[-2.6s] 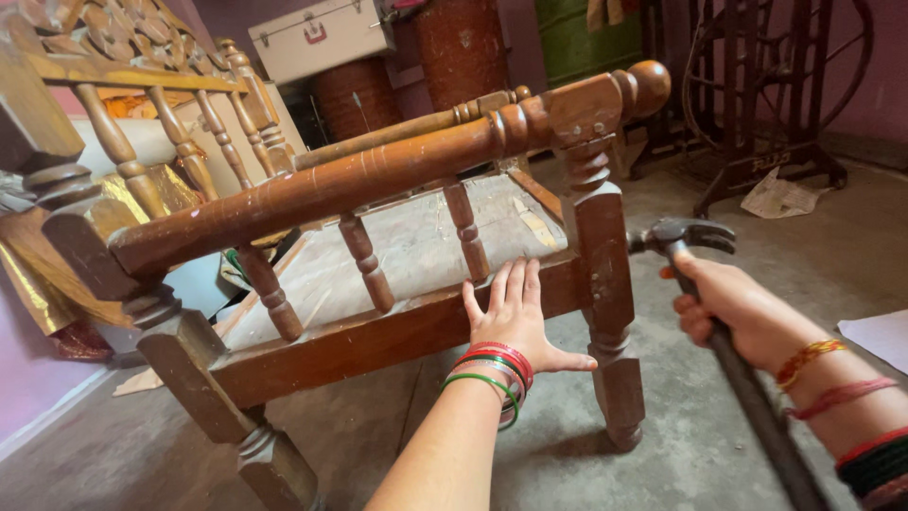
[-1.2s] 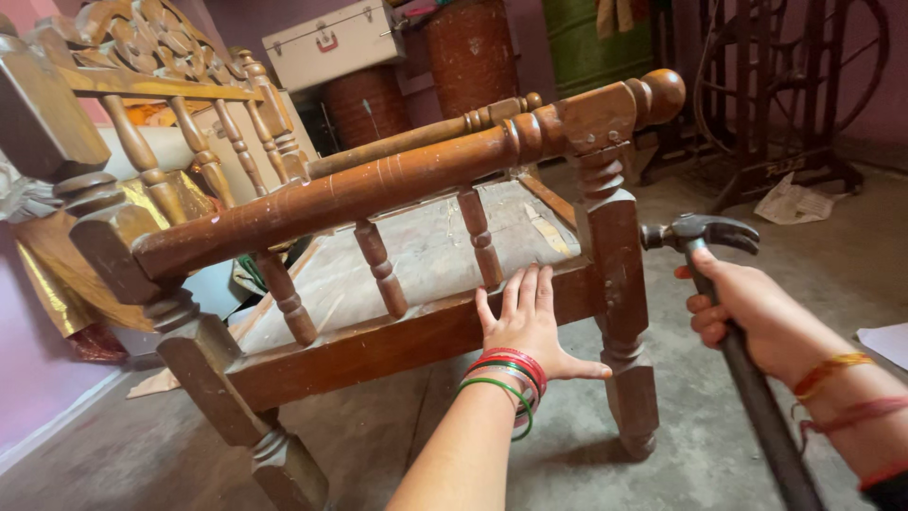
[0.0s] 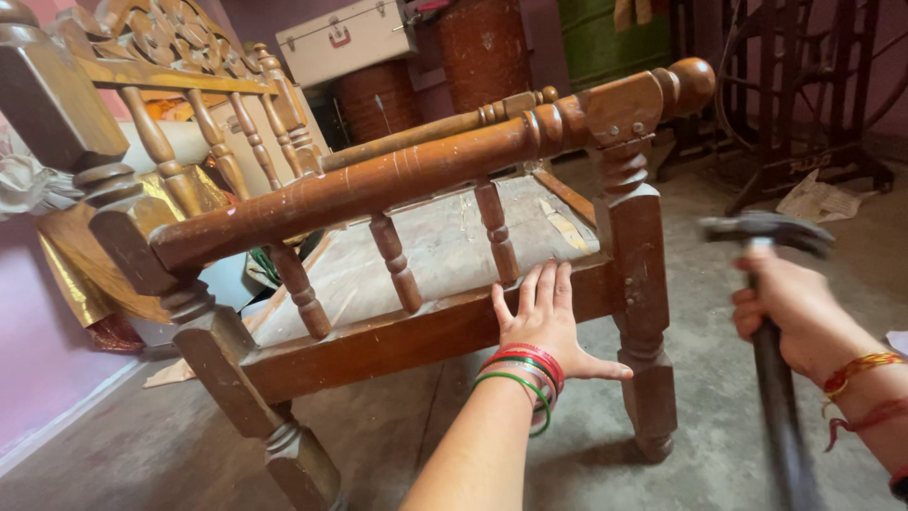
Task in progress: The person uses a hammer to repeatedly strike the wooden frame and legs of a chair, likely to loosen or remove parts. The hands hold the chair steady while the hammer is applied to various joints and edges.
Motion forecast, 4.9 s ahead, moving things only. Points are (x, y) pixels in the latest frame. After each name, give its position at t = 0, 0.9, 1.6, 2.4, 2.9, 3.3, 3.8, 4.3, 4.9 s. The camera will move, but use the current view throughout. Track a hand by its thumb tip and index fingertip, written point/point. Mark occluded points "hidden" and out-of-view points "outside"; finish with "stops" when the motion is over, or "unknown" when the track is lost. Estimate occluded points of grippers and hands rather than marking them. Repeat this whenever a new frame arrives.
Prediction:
black claw hammer: (768, 341) (755, 344) (768, 344) (753, 333) (762, 334) (749, 341) (766, 341) (768, 333) (747, 347)
right hand: (749, 250)/(729, 271) (749, 253)/(741, 283) (738, 257)/(733, 280) (737, 237)/(725, 266) (730, 245)/(726, 274) (731, 249)/(709, 283) (728, 255)/(716, 291) (745, 240)/(724, 273) (748, 257)/(725, 286)

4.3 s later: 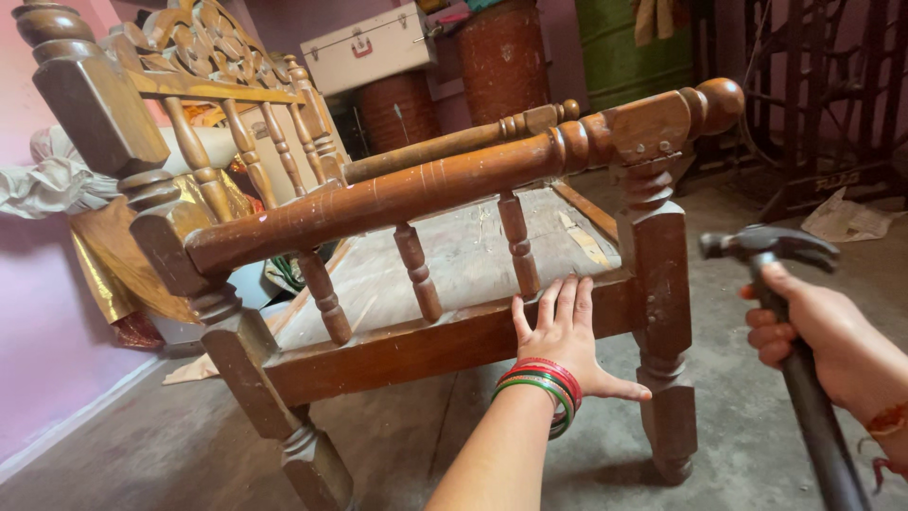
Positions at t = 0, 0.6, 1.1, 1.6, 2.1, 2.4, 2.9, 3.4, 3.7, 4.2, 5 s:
black claw hammer: (797, 356) (774, 369) (778, 408) (788, 400) (787, 391) (786, 386) (780, 374) (781, 377) (767, 376) (764, 366) (648, 350)
left hand: (645, 404)/(578, 275) (644, 405)/(578, 276) (639, 405)/(578, 274) (639, 404)/(575, 275) (637, 404)/(576, 276) (638, 403)/(574, 274) (636, 401)/(573, 274) (637, 403)/(573, 273) (636, 403)/(572, 274) (636, 403)/(573, 274) (537, 407)/(494, 300)
right hand: (774, 260)/(752, 292) (777, 277)/(752, 306) (748, 324)/(733, 355) (768, 304)/(744, 337) (787, 290)/(762, 323) (773, 289)/(748, 320) (784, 281)/(758, 313) (754, 286)/(734, 319) (769, 284)/(744, 315) (756, 276)/(726, 311) (595, 285)/(616, 316)

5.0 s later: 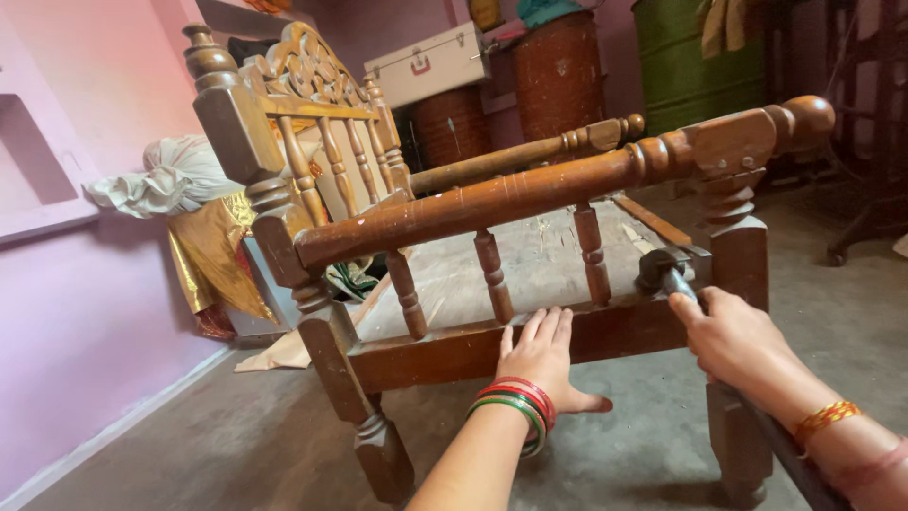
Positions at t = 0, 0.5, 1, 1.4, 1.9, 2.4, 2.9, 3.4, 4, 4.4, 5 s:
black claw hammer: (726, 362) (712, 361) (711, 354) (696, 360) (692, 358) (683, 375) (687, 367) (704, 358) (698, 373) (694, 371) (686, 367)
left hand: (606, 414)/(561, 307) (628, 415)/(557, 305) (627, 418)/(556, 305) (628, 418)/(555, 305) (630, 419)/(557, 306) (628, 417)/(559, 303) (623, 411)/(558, 304) (612, 414)/(573, 301) (623, 405)/(590, 300) stops
right hand: (670, 295)/(691, 326) (662, 292)/(676, 317) (673, 280)/(674, 306) (656, 288)/(659, 313) (657, 290)/(661, 314) (639, 297)/(642, 326) (657, 285)/(650, 319) (695, 273)/(679, 299) (695, 292)/(680, 320) (680, 292)/(666, 324) (687, 285)/(671, 315)

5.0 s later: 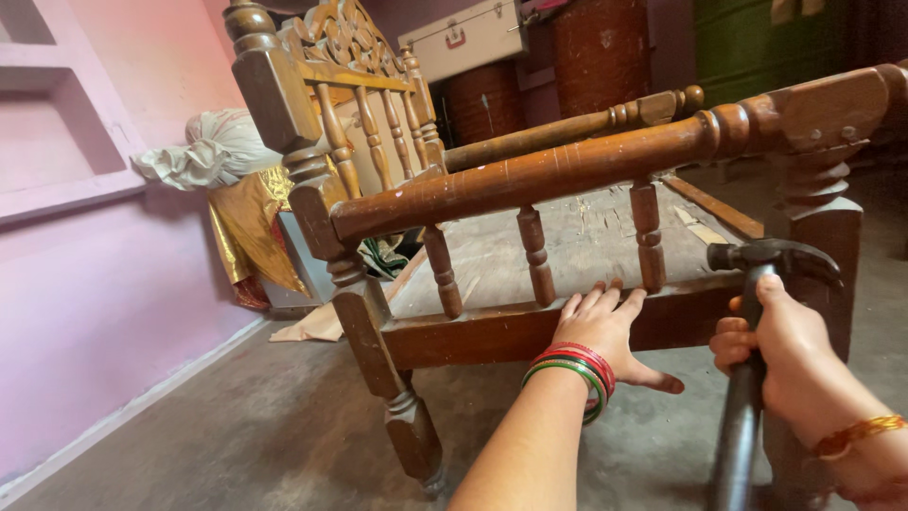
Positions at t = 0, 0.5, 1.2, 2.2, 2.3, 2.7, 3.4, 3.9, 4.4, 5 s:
black claw hammer: (748, 366) (750, 368) (766, 376) (774, 373) (753, 374) (772, 378) (764, 369) (762, 366) (696, 367) (689, 362)
left hand: (676, 401)/(638, 287) (682, 403)/(640, 286) (684, 404)/(640, 288) (682, 403)/(636, 287) (682, 405)/(636, 288) (681, 407)/(635, 288) (669, 411)/(633, 287) (614, 409)/(584, 294) (577, 412)/(566, 314) (611, 392)/(576, 303)
right hand: (754, 277)/(734, 309) (758, 277)/(736, 310) (753, 282)/(734, 314) (751, 288)/(737, 322) (754, 282)/(736, 319) (760, 280)/(743, 315) (738, 275)/(737, 315) (716, 291)/(740, 323) (635, 290)/(664, 321) (643, 276)/(647, 320)

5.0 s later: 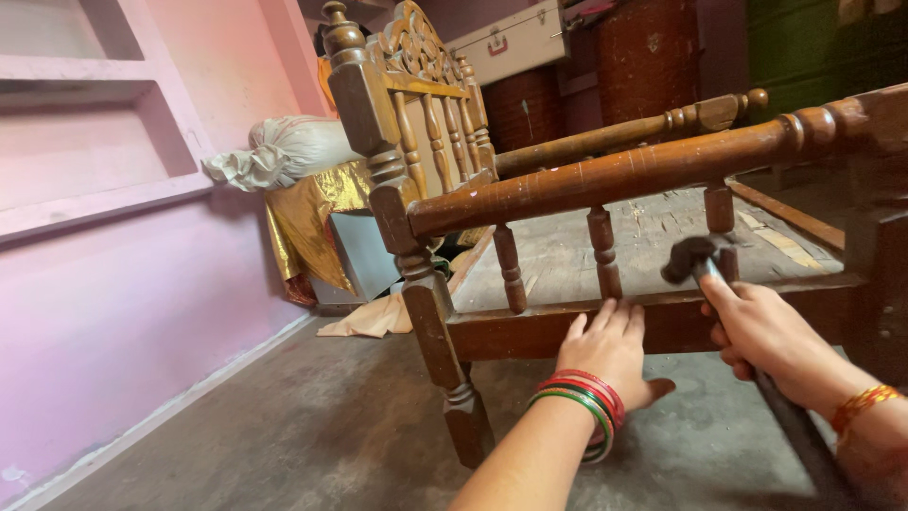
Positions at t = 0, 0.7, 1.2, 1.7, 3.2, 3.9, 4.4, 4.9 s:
black claw hammer: (756, 366) (757, 361) (769, 366) (773, 362) (774, 395) (743, 379) (718, 354) (734, 349)
left hand: (670, 393)/(634, 303) (678, 408)/(638, 306) (683, 411)/(634, 306) (685, 411)/(633, 312) (682, 390)/(628, 349) (679, 428)/(630, 315) (636, 354)/(605, 276) (648, 343)/(626, 275)
right hand: (708, 277)/(711, 322) (719, 288)/(715, 321) (712, 295)/(716, 321) (726, 290)/(728, 322) (725, 298)/(720, 340) (712, 299)/(705, 341) (707, 281)/(688, 311) (724, 284)/(711, 322)

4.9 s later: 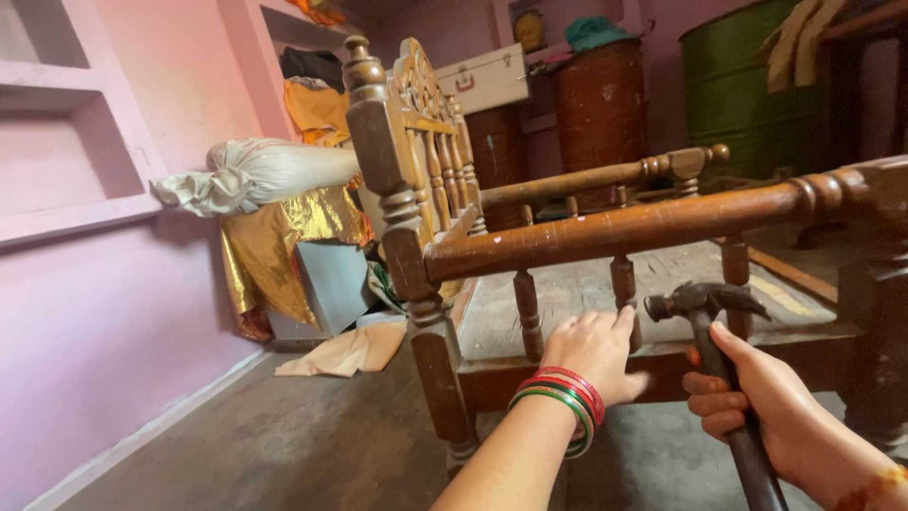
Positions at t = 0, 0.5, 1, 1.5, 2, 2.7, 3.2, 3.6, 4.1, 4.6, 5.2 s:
black claw hammer: (728, 389) (749, 267) (722, 257) (714, 260) (719, 260) (730, 267) (724, 260) (720, 269) (709, 267) (707, 259) (726, 269)
left hand: (647, 384)/(621, 315) (627, 314)/(577, 216) (617, 327)/(572, 216) (619, 331)/(562, 217) (620, 328)/(561, 218) (631, 333)/(560, 219) stops
right hand: (715, 326)/(705, 363) (660, 198)/(681, 220) (646, 191)/(670, 221) (638, 192)/(645, 226) (644, 182)/(645, 216) (648, 191)/(661, 228) (646, 186)/(659, 223) (640, 194)/(653, 233) (635, 196)/(643, 234) (647, 170)/(649, 211) (645, 185)/(652, 230)

